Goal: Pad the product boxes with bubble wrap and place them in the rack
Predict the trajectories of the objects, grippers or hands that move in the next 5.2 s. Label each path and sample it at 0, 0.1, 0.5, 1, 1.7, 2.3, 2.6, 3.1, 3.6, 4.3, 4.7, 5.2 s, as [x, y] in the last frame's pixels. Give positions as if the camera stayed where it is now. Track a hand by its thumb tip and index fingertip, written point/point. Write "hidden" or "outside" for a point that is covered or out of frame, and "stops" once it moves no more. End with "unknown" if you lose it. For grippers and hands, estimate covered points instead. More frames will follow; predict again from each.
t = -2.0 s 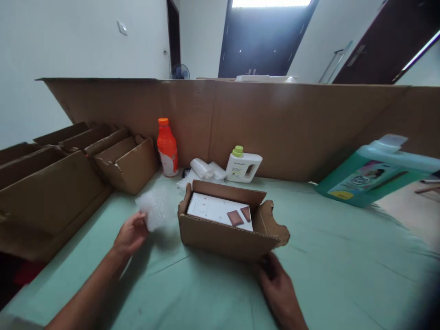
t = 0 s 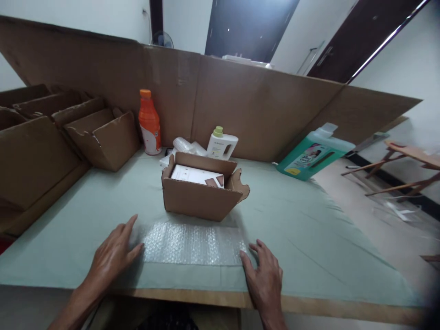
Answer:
cardboard box holding a white carton: [201, 190] [201, 190] [201, 182] [196, 175] [198, 178] stops
long bubble wrap strip: [192, 244] [191, 243] [191, 243] [186, 240] [189, 244] [185, 242] [188, 242] [190, 282] [193, 303] [194, 258] [191, 248] [192, 242]
left hand: [138, 239]/[136, 217] [147, 228]/[139, 202] [180, 195]/[177, 182] [186, 263]/[191, 234] [176, 196]/[168, 178] [176, 261]/[184, 236] [126, 236]/[122, 221] [144, 220]/[151, 215] [172, 253]/[194, 241] [180, 277]/[183, 243] [176, 275]/[182, 255] [178, 269]/[186, 250]
right hand: [244, 250]/[247, 247] [242, 240]/[247, 230] [217, 199]/[219, 192] [192, 248]/[188, 228] [215, 201]/[221, 187] [193, 252]/[190, 234] [249, 247]/[251, 237] [235, 323]/[235, 278] outside [211, 305]/[195, 296] [198, 274]/[192, 269] [198, 263]/[191, 257]

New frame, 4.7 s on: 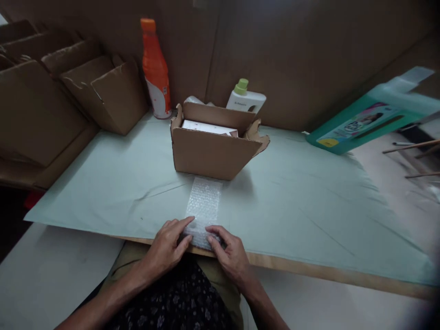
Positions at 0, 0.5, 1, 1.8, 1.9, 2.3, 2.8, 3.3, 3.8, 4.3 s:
long bubble wrap strip: [203, 214] [204, 209] [206, 200] [203, 205] [204, 211] [242, 184] [253, 133] [248, 133] [243, 133] [247, 136]
left hand: [188, 235]/[194, 219] [190, 230]/[199, 215] [193, 214]/[202, 200] [201, 210]/[204, 200] [201, 216]/[205, 206] [200, 192]/[203, 163] [195, 140]/[198, 139] [196, 142]/[199, 142] [196, 141]/[199, 141] [183, 155]/[171, 130]
right hand: [209, 236]/[203, 232] [210, 228]/[203, 221] [213, 213]/[208, 204] [208, 212]/[205, 210] [212, 218]/[210, 207] [249, 180]/[248, 182] [268, 125]/[271, 129] [239, 136]/[240, 136] [239, 136]/[242, 141] [265, 161]/[268, 148]

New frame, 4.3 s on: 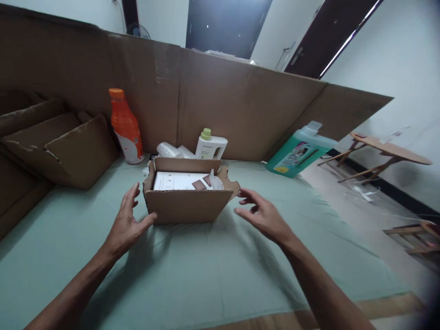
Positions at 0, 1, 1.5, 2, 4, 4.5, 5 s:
cardboard box holding a white carton: [187, 192] [163, 198] [178, 213] [215, 209] [334, 185] [318, 182] [297, 178]
left hand: [154, 209]/[140, 182] [144, 226]/[138, 214] [147, 242]/[141, 230] [185, 229]/[181, 220] [269, 274]/[274, 255] [241, 289]/[245, 265] [150, 235]/[157, 215]
right hand: [236, 205]/[235, 191] [194, 227]/[197, 208] unknown

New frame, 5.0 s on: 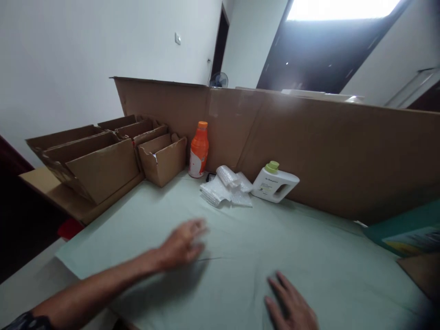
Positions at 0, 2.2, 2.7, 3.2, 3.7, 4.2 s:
cardboard box holding white and purple packs: [164, 159] hidden hidden [259, 238] stops
bubble wrap sheet: [228, 177] [231, 178] [193, 176] [182, 209] [165, 256] [159, 276]
bubble wrap sheet: hidden hidden hidden hidden [140, 283] [110, 316]
left hand: [198, 249]/[208, 234] [231, 189]/[232, 176] [189, 170]/[189, 173] unknown

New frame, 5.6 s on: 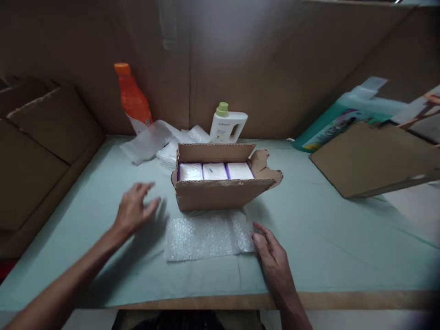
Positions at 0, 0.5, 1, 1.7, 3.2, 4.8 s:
bubble wrap sheet: [209, 236] [210, 237] [203, 236] [209, 255] [211, 265] [224, 172]
left hand: [159, 193]/[155, 180] [171, 235]/[172, 217] [162, 258]/[167, 232] [164, 241]/[166, 230] [169, 275]/[184, 272] unknown
right hand: [251, 233]/[250, 224] [255, 246]/[256, 229] [238, 262]/[233, 238] [251, 237]/[249, 229] [252, 268]/[241, 264] [264, 155]/[263, 169]

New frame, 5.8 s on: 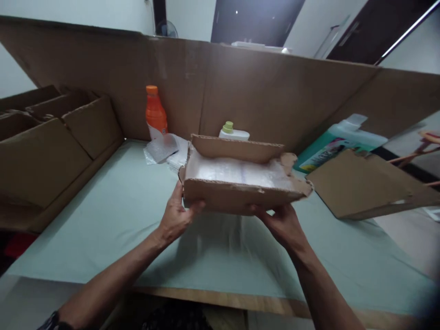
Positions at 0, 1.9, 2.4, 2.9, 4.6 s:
cardboard box holding white and purple packs: [241, 181] outside outside hidden [335, 213]
cardboard box holding red packets: [41, 163] [41, 163] [41, 163] [41, 163] [204, 195]
left hand: [193, 198]/[184, 179] [390, 259]/[382, 241] [367, 285]/[375, 268] [221, 286]/[226, 279] [174, 212]/[172, 189]
right hand: [239, 200]/[243, 194] [417, 297]/outside [426, 307]/outside [229, 245]/[225, 234] [217, 219]/[221, 206]

